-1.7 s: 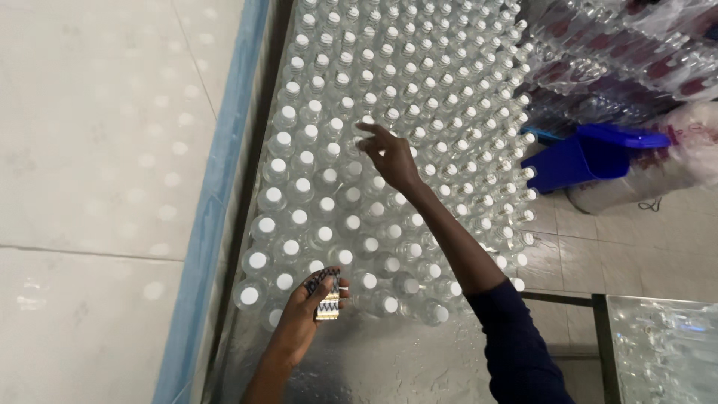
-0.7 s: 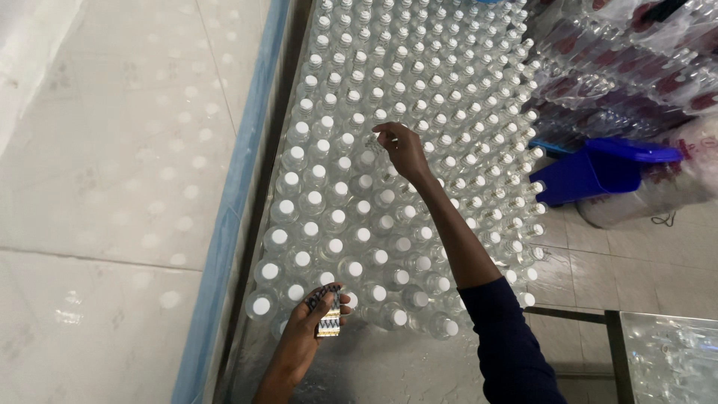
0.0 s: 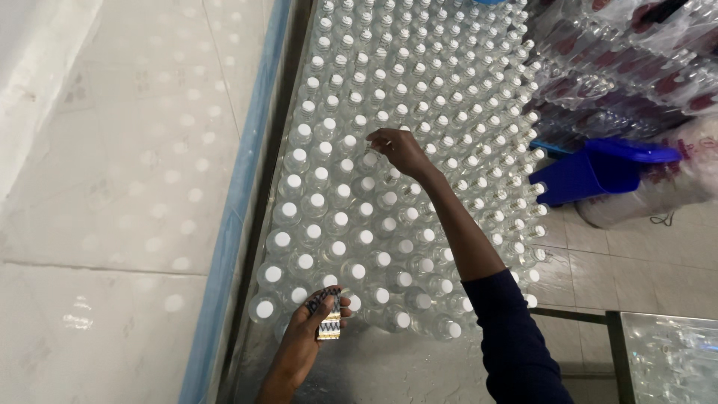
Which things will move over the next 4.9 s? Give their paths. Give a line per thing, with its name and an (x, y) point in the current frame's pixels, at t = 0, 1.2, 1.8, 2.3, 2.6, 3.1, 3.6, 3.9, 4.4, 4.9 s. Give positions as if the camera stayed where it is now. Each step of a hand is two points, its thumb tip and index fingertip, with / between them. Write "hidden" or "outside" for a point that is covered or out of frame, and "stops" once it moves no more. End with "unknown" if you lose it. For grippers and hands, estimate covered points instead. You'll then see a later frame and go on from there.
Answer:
clear plastic cap seal: (369, 146) (373, 144) (373, 144) (370, 145) (380, 143) (383, 137) (374, 145) (372, 156) stops
right hand: (377, 148)/(368, 140) (374, 140)/(374, 133) (384, 141)/(370, 137) (380, 142)/(366, 136) (383, 142)/(376, 134) (379, 140)/(384, 131) (376, 144)/(372, 135) (374, 160)/(365, 147) (365, 168)/(363, 149) (372, 159)/(365, 153)

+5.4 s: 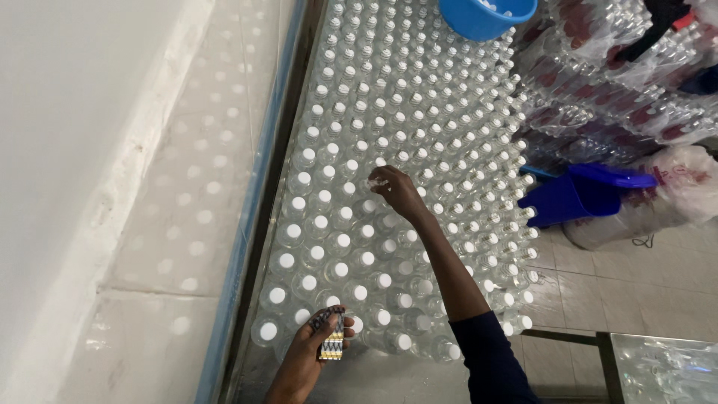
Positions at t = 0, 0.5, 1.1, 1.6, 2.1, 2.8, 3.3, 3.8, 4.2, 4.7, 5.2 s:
clear plastic cap seal: hidden hidden hidden hidden hidden (350, 202) (355, 158) (351, 165) (350, 167) hidden hidden
right hand: (372, 189)/(368, 179) (367, 194)/(363, 180) (376, 201)/(371, 191) (371, 194)/(366, 181) (345, 283)/(338, 261) (354, 210)/(348, 195) (356, 162)/(349, 150) (347, 172)/(345, 162) (348, 176)/(343, 156) (346, 180)/(340, 166) (329, 305)/(319, 295)

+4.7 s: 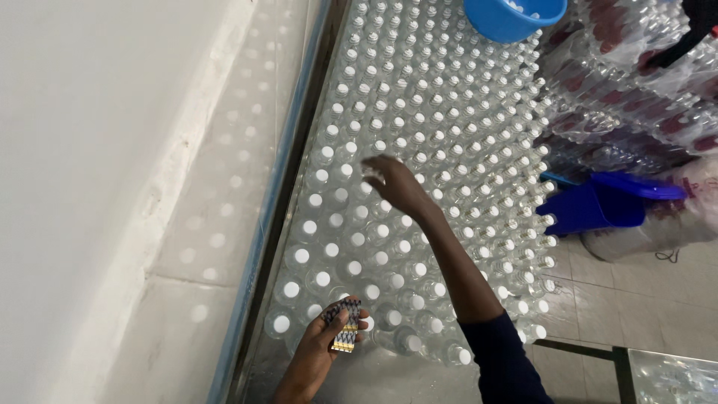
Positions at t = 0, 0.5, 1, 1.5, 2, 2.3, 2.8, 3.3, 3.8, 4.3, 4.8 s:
stack of zigzag-patterned cap seals: (344, 325) (343, 327) (338, 321) (337, 321) (338, 321) (338, 322) (338, 321) (336, 316) (340, 322) (385, 346) (421, 373)
clear plastic cap seal: hidden (340, 299) (355, 154) (359, 132) (351, 142) (354, 143) (352, 145) hidden hidden hidden hidden
left hand: (345, 310)/(358, 300) (348, 309)/(360, 303) (337, 305)/(350, 293) (336, 306)/(346, 293) (336, 307)/(347, 293) (336, 306)/(347, 293) (336, 306)/(347, 293) (333, 308)/(344, 291) (337, 318)/(351, 296) (387, 338)/(394, 318) (431, 368)/(435, 354)
right hand: (365, 179)/(360, 165) (344, 301)/(335, 291) (367, 153)/(352, 151) (355, 131)/(361, 119) (349, 139)/(348, 135) (361, 137)/(350, 134) (348, 154)/(348, 134) (401, 170)/(397, 148) (394, 184)/(390, 159) (389, 384)/(383, 313) outside/(418, 348)

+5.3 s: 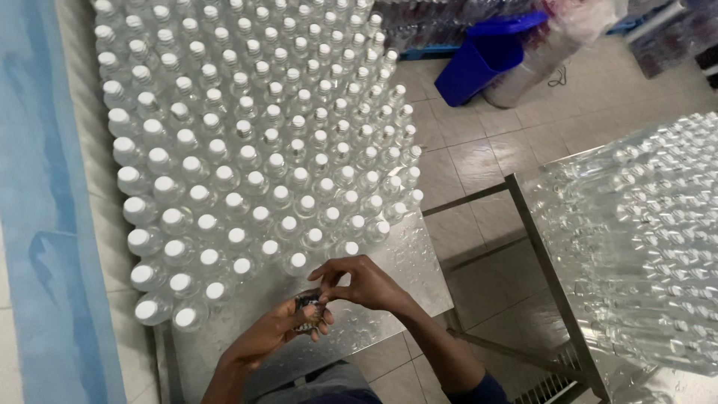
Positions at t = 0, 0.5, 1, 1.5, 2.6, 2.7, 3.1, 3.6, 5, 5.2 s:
stack of zigzag-patterned cap seals: (310, 312) (327, 293) (324, 292) (294, 289) (178, 317) (178, 317) (175, 317) (178, 315) (174, 310) (173, 311)
clear plastic cap seal: (315, 291) (345, 262) (418, 147) (360, 189) (76, 108) (84, 111) (89, 111) hidden hidden hidden
left hand: (314, 306)/(333, 299) (332, 282)/(345, 285) (327, 284)/(336, 290) (297, 281)/(311, 290) (173, 305)/(196, 301) (174, 306)/(198, 300) (171, 307)/(196, 299) (169, 307)/(192, 294) (162, 303)/(186, 286) (159, 304)/(185, 284)
right hand: (319, 299)/(310, 280) (351, 274)/(343, 251) (409, 149)/(414, 136) (362, 193)/(357, 185) (84, 102)/(71, 90) (88, 104)/(78, 90) (103, 118)/(94, 111) (91, 163)/(90, 161) (98, 111)/(93, 107) (89, 130)/(104, 120)

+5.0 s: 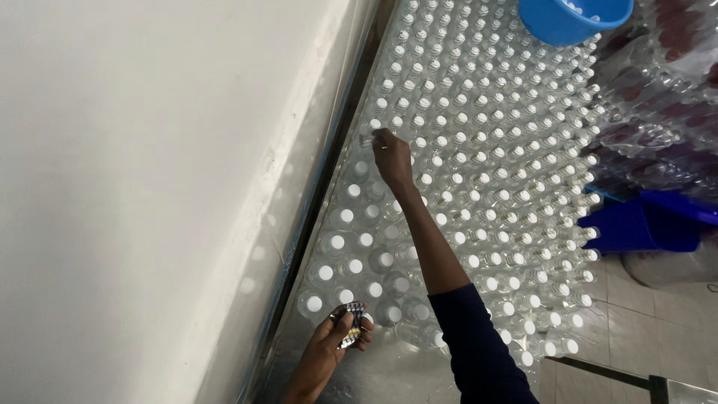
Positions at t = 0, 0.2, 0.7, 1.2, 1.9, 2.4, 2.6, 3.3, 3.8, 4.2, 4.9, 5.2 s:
clear plastic cap seal: hidden hidden hidden (353, 311) (389, 161) (388, 166) (388, 164) hidden hidden hidden hidden hidden
clear plastic cap seal: hidden hidden hidden hidden hidden hidden hidden (357, 310) (362, 295) (401, 169) (410, 172) (407, 172)
right hand: (375, 139)/(372, 133) (361, 148)/(371, 145) (365, 159)/(371, 130) (359, 324)/(353, 306) (392, 156)/(394, 148) (380, 164)/(387, 161) (381, 166)/(392, 161) (360, 318)/(356, 304) (363, 299)/(358, 285) (408, 169)/(411, 158) (408, 174)/(415, 166) (408, 175)/(415, 180)

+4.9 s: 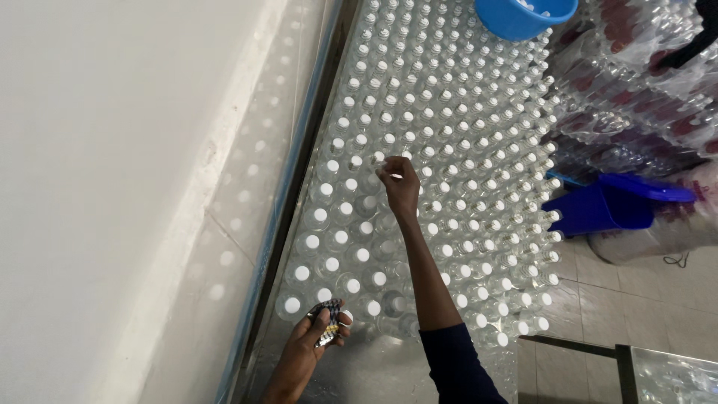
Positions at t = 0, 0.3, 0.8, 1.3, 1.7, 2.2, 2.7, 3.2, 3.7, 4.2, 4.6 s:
stack of zigzag-patterned cap seals: (328, 323) (329, 323) (330, 325) (331, 325) (332, 326) (328, 320) (343, 335) (341, 328) stops
clear plastic cap seal: (380, 168) (378, 169) (380, 178) (380, 189) (381, 171) hidden hidden hidden hidden hidden hidden
clear plastic cap seal: hidden hidden hidden hidden hidden hidden (346, 316) (358, 291) (373, 168) (377, 179) (377, 178)
left hand: (325, 311)/(342, 304) (327, 311)/(343, 304) (329, 311)/(346, 307) (330, 313)/(347, 307) (330, 312)/(348, 308) (324, 306)/(342, 297) (345, 319)/(365, 322) (339, 315)/(358, 320) (334, 312)/(354, 314) stops
right hand: (379, 171)/(386, 163) (379, 172)/(386, 177) (386, 172)/(382, 171) (383, 186)/(383, 179) (385, 166)/(384, 160) (322, 201)/(317, 175) (349, 321)/(345, 308) (359, 292)/(355, 276) (376, 166)/(374, 161) (373, 183)/(380, 167) (373, 186)/(379, 166)

